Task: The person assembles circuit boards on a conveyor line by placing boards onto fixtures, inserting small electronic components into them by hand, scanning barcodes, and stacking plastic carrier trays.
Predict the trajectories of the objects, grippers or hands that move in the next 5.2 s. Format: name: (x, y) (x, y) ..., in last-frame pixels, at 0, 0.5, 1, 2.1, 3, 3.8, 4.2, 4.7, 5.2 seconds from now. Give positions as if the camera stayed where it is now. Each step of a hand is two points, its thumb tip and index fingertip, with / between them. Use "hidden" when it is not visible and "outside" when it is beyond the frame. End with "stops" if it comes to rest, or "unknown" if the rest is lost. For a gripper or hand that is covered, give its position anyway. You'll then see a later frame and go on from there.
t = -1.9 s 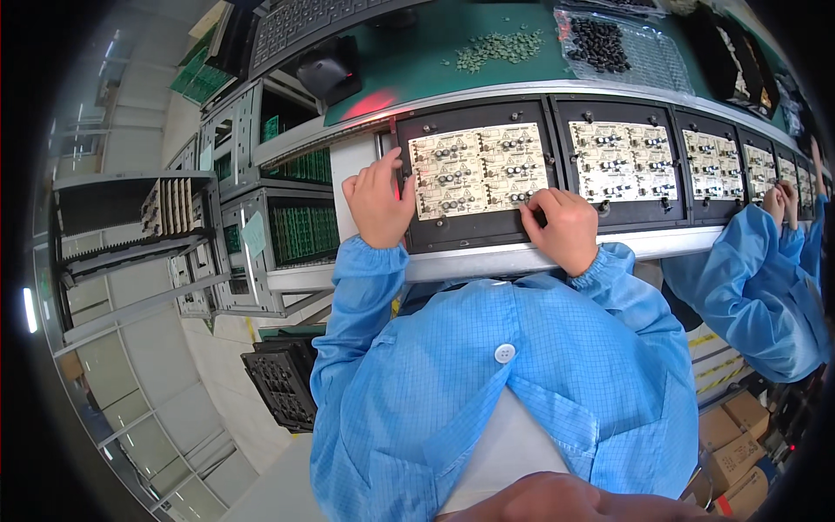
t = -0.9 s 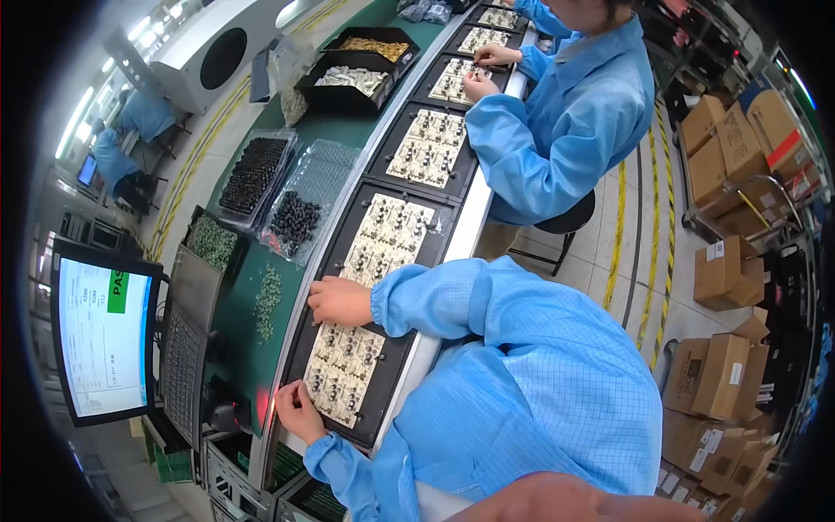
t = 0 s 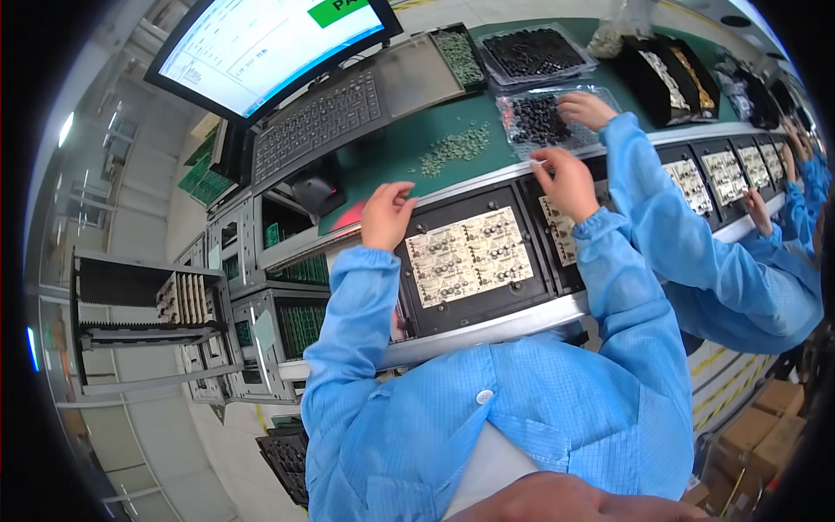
handful of small green components: hidden (428, 164) (395, 164) (471, 241) (453, 239) (459, 252) (472, 261) (480, 264) (479, 260)
handful of black capacitors: hidden (526, 123) (535, 145) (523, 200) (514, 230) (512, 233) (507, 228) (535, 236) (519, 249)
left hand: (415, 199)/(410, 186) (428, 168)/(423, 160) (391, 151)/(398, 146) (464, 242)/(468, 237) (450, 234)/(455, 222) (457, 255)/(457, 246) (471, 264)/(473, 257) (475, 263)/(481, 261) (476, 264)/(482, 254)
right hand: (534, 168)/(533, 159) (518, 144)/(521, 139) (535, 135)/(526, 140) (527, 196)/(515, 193) (515, 230)/(517, 224) (512, 231)/(519, 229) (515, 234)/(514, 224) (539, 229)/(524, 227) (528, 251)/(525, 240)

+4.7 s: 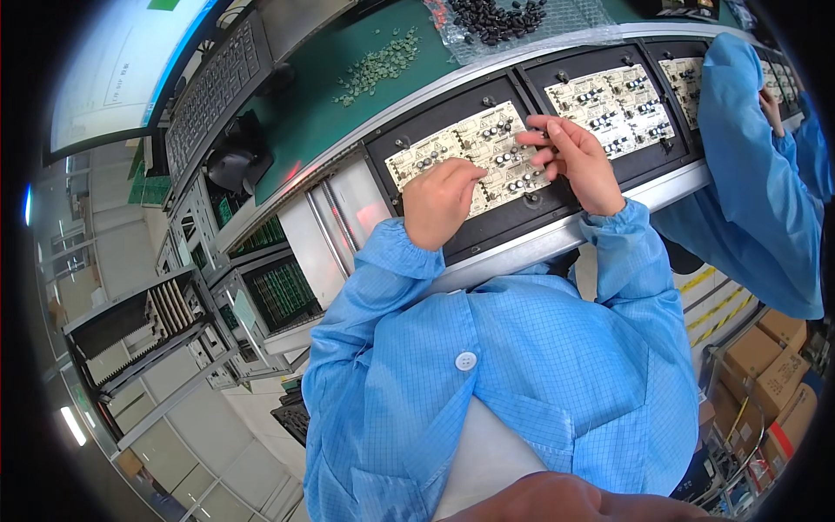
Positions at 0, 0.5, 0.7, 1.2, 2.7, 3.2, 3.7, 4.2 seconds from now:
handful of small green components: (479, 177) (478, 173) (432, 180) (433, 172) (444, 223) (487, 204) (494, 204) hidden
handful of black capacitors: (544, 134) (526, 152) (527, 152) (525, 154) (557, 148) (563, 133) (554, 146) (544, 176)
left hand: (473, 178)/(481, 174) (474, 179)/(480, 165) (452, 179)/(458, 150) (428, 172)/(440, 155) (456, 219)/(455, 212) (479, 211)/(483, 205) (481, 215)/(492, 204) (517, 328)/(568, 286)
right hand: (549, 126)/(527, 123) (537, 154)/(532, 141) (535, 159)/(533, 147) (535, 156)/(532, 149) (560, 148)/(566, 149) (562, 138)/(540, 128) (556, 157)/(538, 143) (554, 173)/(550, 163)

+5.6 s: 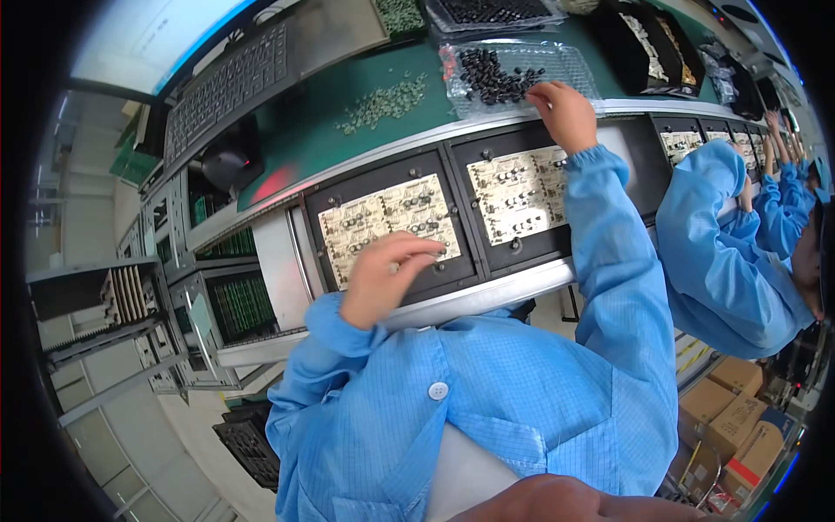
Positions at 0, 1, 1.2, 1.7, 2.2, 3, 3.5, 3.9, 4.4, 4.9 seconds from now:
black carrier tray with cream circuit board: (389, 231) (434, 192) (490, 181) stops
few black capacitors: (531, 94) (574, 134) (553, 141) (550, 153) (549, 168) hidden hidden hidden hidden hidden
handful of black capacitors: hidden hidden hidden hidden hidden (498, 94) (489, 86) (467, 129) (498, 173) hidden
handful of black capacitors: hidden hidden hidden hidden hidden hidden (511, 90) (512, 100) (548, 104) (564, 122)
left hand: (423, 257)/(434, 241) (468, 248)/(475, 243) (507, 192)/(512, 187) (502, 175)/(502, 169) (451, 128)/(449, 121) (500, 102)/(501, 95) (490, 95)/(486, 89) (466, 122)/(468, 119) (495, 177)/(498, 168) (494, 170)/(497, 161)
right hand: (530, 100)/(533, 96) (578, 136)/(572, 127) (560, 145)/(555, 138) (555, 160)/(551, 151) (556, 173)/(556, 165) (556, 153)/(556, 144) (515, 100)/(513, 94) (517, 100)/(512, 94) (556, 94)/(537, 85) (571, 101)/(553, 95)

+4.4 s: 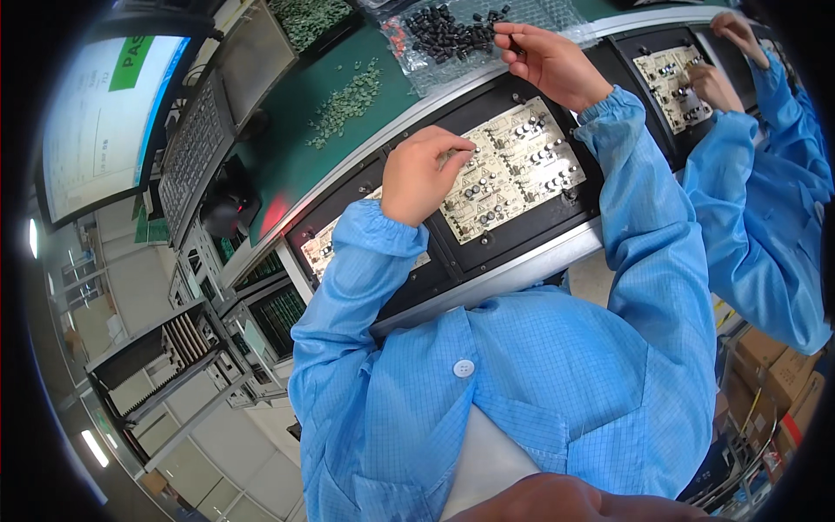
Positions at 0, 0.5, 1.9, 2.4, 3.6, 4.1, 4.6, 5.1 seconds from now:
handful of black capacitors: (470, 151) hidden hidden (457, 172) (494, 169) hidden hidden hidden
handful of black capacitors: (514, 46) (543, 61) hidden (569, 146) hidden hidden hidden (592, 141)
left hand: (467, 157)/(469, 145) (466, 148)/(466, 136) (475, 153)/(480, 137) (445, 173)/(454, 163) (490, 169)/(488, 163) (493, 165)/(493, 165) (490, 182)/(498, 179) (503, 179)/(511, 174)
right hand: (517, 31)/(493, 26) (543, 32)/(519, 32) (541, 53)/(520, 52) (574, 151)/(574, 141) (609, 118)/(598, 105) (630, 116)/(601, 121) (612, 128)/(594, 122) (602, 154)/(599, 137)

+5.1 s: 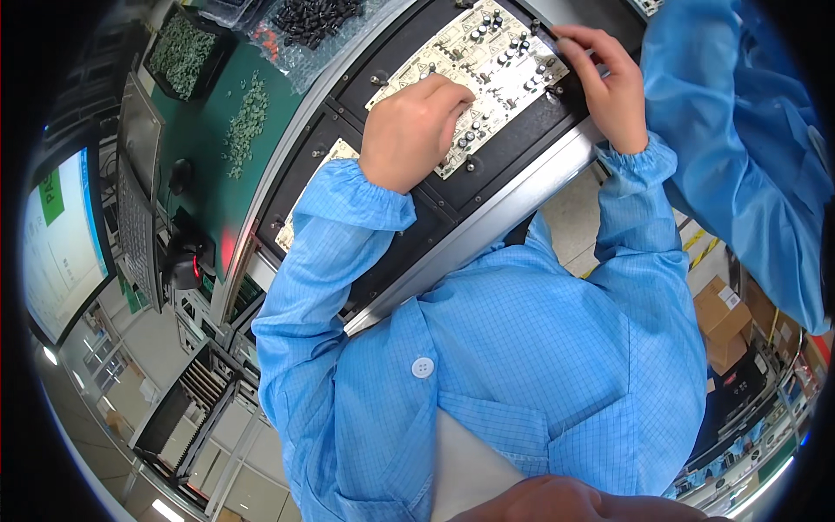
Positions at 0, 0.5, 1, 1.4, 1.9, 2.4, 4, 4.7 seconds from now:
handful of black capacitors: hidden (446, 105) (444, 117) (443, 128) (440, 135) (458, 145) hidden hidden
handful of black capacitors: (553, 35) (550, 73) (552, 73) (555, 73) (554, 73) hidden hidden hidden
small bunch of black capacitors: hidden hidden hidden hidden hidden hidden (266, 55) (392, 220)
left hand: (460, 108)/(469, 99) (439, 114)/(446, 98) (442, 127)/(448, 111) (440, 138)/(448, 120) (438, 147)/(445, 127) (436, 146)/(439, 105) (282, 64)/(280, 49) (379, 224)/(405, 207)
right hand: (570, 47)/(560, 29) (565, 81)/(563, 68) (568, 79)/(565, 68) (572, 79)/(566, 70) (574, 76)/(568, 67) (475, 153)/(465, 137) (473, 105)/(466, 95) (507, 115)/(503, 105)

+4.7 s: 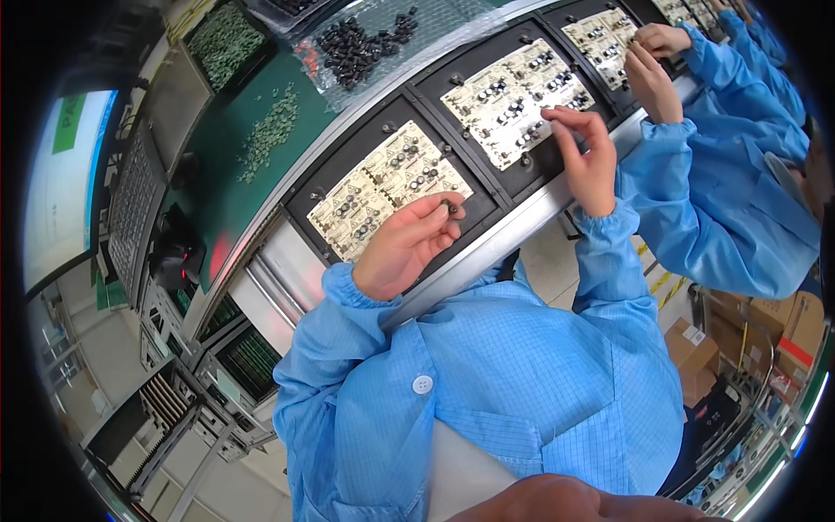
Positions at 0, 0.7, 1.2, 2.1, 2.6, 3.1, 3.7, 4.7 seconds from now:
small bunch of black capacitors: (450, 207) (438, 226) (436, 228) (402, 237) (354, 251) (359, 253) (371, 263) (374, 272)
left hand: (440, 207)/(462, 198) (429, 229)/(446, 211) (427, 229)/(442, 219) (398, 243)/(405, 237) (346, 251)/(357, 234) (355, 260)/(365, 239) (370, 269)/(375, 254) (373, 276)/(373, 265)
right hand: (550, 129)/(548, 121) (547, 141)/(549, 130) (549, 139)/(553, 132) (423, 247)/(410, 231) (385, 188)/(380, 180) (384, 184)/(380, 180) (382, 270)/(370, 260) (404, 205)/(397, 201)

